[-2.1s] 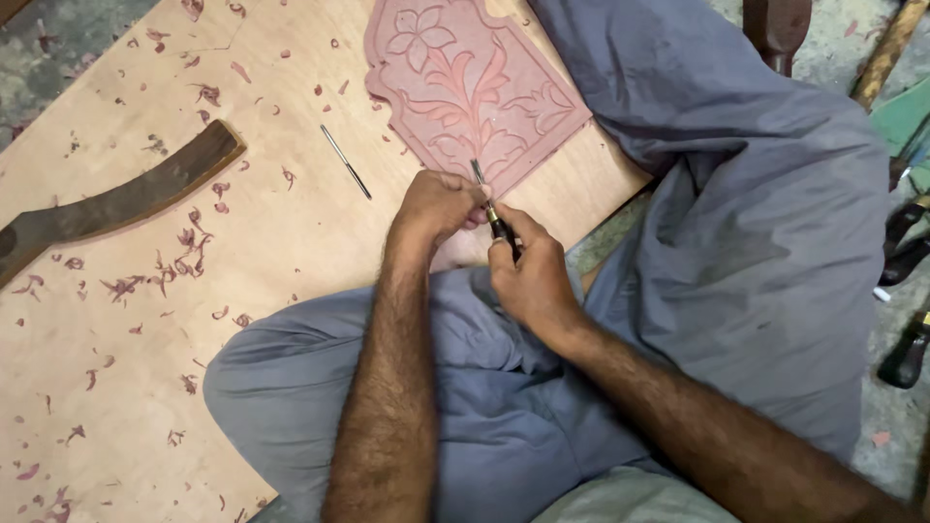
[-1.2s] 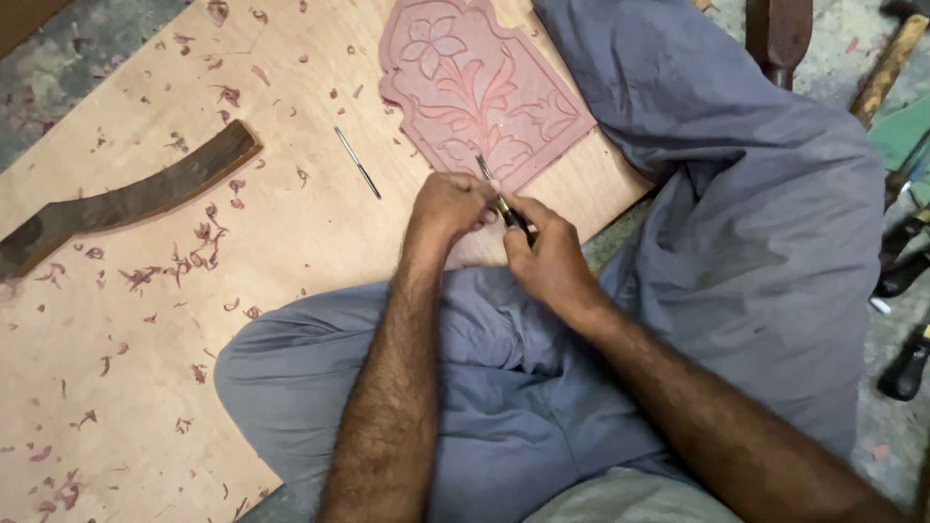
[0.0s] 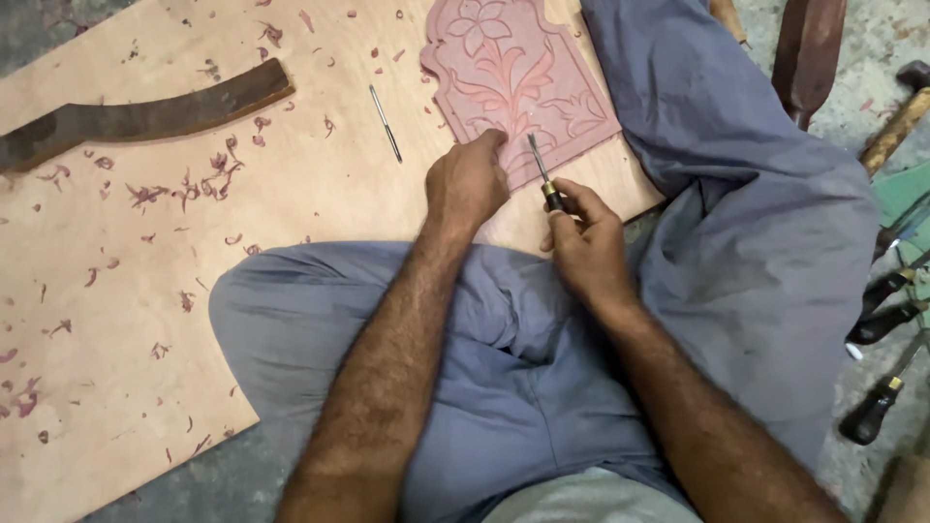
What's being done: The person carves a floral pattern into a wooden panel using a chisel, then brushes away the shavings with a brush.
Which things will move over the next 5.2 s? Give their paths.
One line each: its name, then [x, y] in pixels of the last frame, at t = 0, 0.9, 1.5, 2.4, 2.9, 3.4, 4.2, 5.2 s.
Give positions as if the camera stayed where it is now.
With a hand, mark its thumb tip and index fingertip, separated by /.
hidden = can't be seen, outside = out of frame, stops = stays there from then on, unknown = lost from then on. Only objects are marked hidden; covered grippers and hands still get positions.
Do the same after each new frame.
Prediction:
black-handled chisel with brass ferrule: [549, 189] [528, 189] [531, 187] [561, 176] [522, 211] [513, 212] [514, 202] [518, 214]
left hand: [490, 167]/[500, 137] [519, 174]/[521, 184] [522, 169]/[525, 185] [494, 155]/[502, 128] [508, 181]/[504, 195] [510, 189]/[509, 196] [509, 182]/[505, 192] [516, 190]/[509, 198]
right hand: [554, 215]/[553, 184] [537, 209]/[535, 182] [542, 202]/[535, 177] [568, 199]/[565, 171] [524, 234]/[525, 207] [511, 232]/[519, 208] [513, 222]/[518, 197] [517, 233]/[523, 208]

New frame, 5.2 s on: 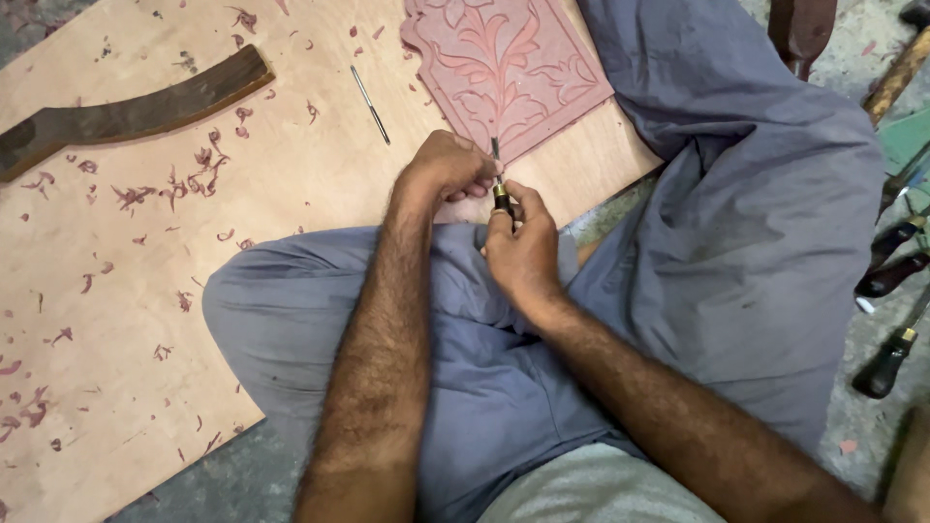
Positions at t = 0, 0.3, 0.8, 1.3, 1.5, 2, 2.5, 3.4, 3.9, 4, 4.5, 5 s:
black-handled chisel with brass ferrule: [500, 190] [499, 183] [499, 173] [500, 158] [500, 156] [511, 164] [498, 165] [510, 116] [488, 189] stops
left hand: [497, 165]/[490, 174] [494, 160]/[490, 171] [490, 151]/[488, 163] [486, 149]/[483, 160] [469, 133]/[467, 151] [462, 134]/[397, 70] [479, 143]/[383, 73] [446, 126]/[389, 80] [480, 161]/[389, 80] stops
right hand: [499, 210]/[503, 184] [499, 202]/[503, 176] [505, 191]/[499, 164] [510, 173]/[498, 152] [508, 172]/[497, 151] [522, 184]/[513, 160] [506, 189]/[501, 164] [523, 141]/[518, 112] [491, 214]/[490, 184] stops

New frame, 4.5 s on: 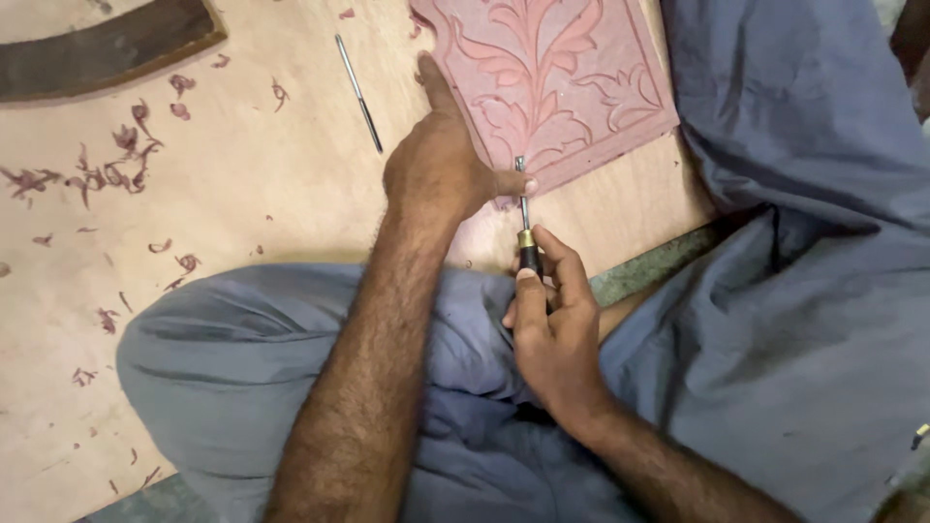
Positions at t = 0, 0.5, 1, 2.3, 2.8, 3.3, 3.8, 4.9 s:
black-handled chisel with brass ferrule: [526, 238] [529, 235] [535, 223] [583, 213] [555, 203] [587, 175] [562, 198] [549, 213]
left hand: [527, 191]/[406, 59] [526, 190]/[407, 65] [532, 175]/[408, 56] [484, 120]/[421, 54] [531, 171]/[407, 66] [477, 140]/[404, 66] [532, 169]/[406, 67] [528, 175]/[404, 55]
right hand: [522, 275]/[529, 233] [527, 270]/[532, 229] [537, 263]/[536, 219] [598, 244]/[585, 206] [575, 235]/[563, 195] [609, 203]/[596, 165] [583, 229]/[571, 198] [561, 250]/[554, 210]

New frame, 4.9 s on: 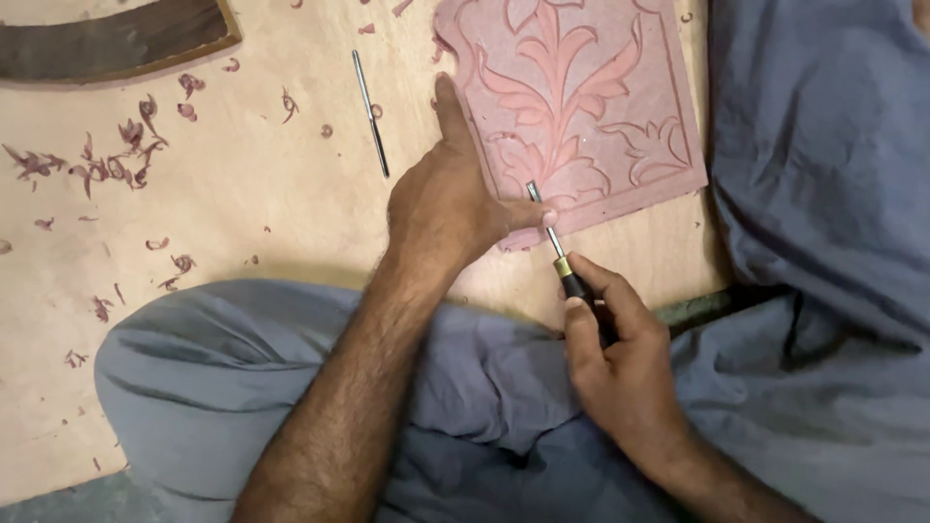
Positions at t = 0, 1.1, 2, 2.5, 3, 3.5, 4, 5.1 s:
black-handled chisel with brass ferrule: [564, 266] [572, 252] [578, 231] [593, 214] [589, 224] [592, 214] [596, 218] [583, 219]
left hand: [546, 221]/[426, 80] [549, 212]/[425, 84] [540, 195]/[424, 86] [489, 151]/[433, 79] [555, 194]/[429, 83] [489, 143]/[446, 74] [554, 198]/[430, 87] [552, 184]/[436, 79]
right hand: [573, 307]/[570, 262] [587, 288]/[581, 247] [604, 261]/[585, 220] [619, 251]/[605, 204] [619, 253]/[595, 215] [610, 246]/[601, 202] [625, 246]/[606, 209] [616, 248]/[590, 212]

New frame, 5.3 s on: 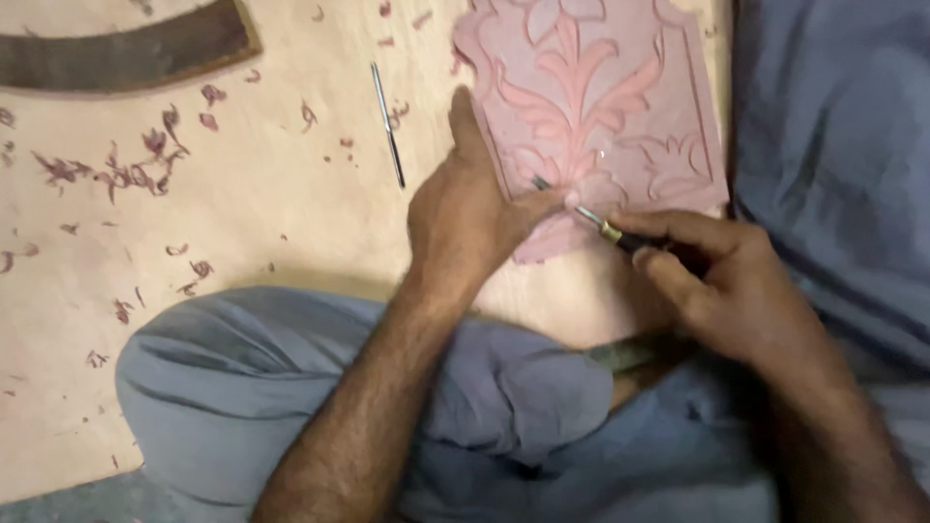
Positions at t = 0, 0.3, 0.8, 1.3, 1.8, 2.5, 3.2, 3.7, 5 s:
black-handled chisel with brass ferrule: [610, 231] [575, 240] [596, 233] [573, 236] [595, 237] [580, 216] [603, 228] [573, 243] [568, 260]
left hand: [563, 201]/[448, 91] [543, 203]/[440, 98] [552, 191]/[439, 85] [545, 202]/[440, 94] [530, 166]/[444, 81] [513, 221]/[425, 96] [569, 205]/[443, 88] [550, 204]/[450, 90] [522, 157]/[442, 72]
right hand: [645, 259]/[621, 223] [594, 271]/[584, 229] [626, 263]/[605, 225] [590, 268]/[581, 224] [626, 272]/[603, 229] [599, 247]/[592, 202] [642, 252]/[604, 220] [590, 276]/[579, 236] [574, 300]/[576, 255]

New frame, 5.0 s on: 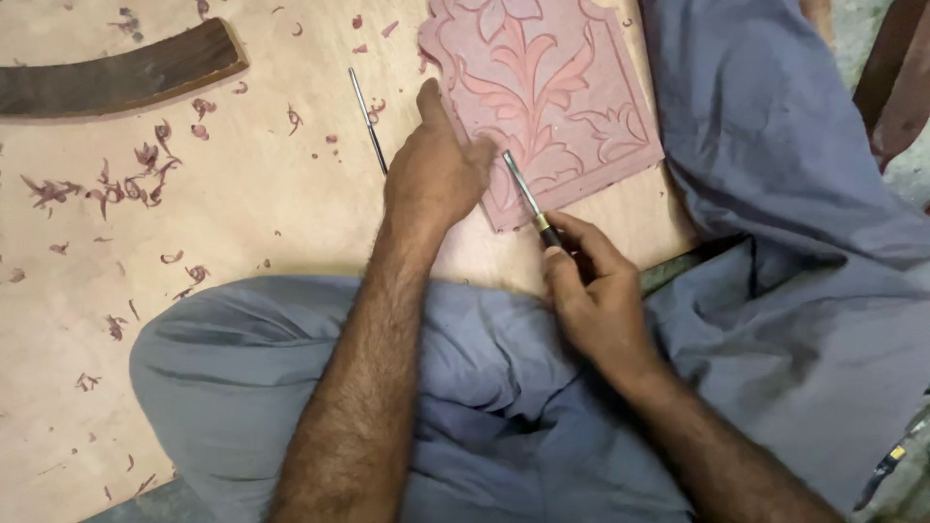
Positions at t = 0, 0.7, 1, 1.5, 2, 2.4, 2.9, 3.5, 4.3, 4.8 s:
black-handled chisel with brass ferrule: [541, 222] [526, 246] [529, 235] [547, 202] [577, 221] [549, 242] [556, 229] [616, 170] [559, 230] [548, 222]
left hand: [492, 144]/[417, 79] [519, 196]/[418, 79] [517, 186]/[418, 84] [506, 162]/[413, 88] [507, 159]/[417, 94] [524, 197]/[424, 89] [528, 188]/[424, 93] [505, 197]/[510, 156] [549, 208]/[547, 228] [541, 203]/[540, 228]
right hand: [551, 255]/[547, 218] [524, 275]/[529, 244] [529, 267]/[532, 232] [564, 226]/[552, 188] [584, 252]/[581, 214] [560, 269]/[554, 234] [573, 256]/[560, 224] [641, 209]/[629, 164] [575, 262]/[565, 222] [565, 253]/[550, 216]

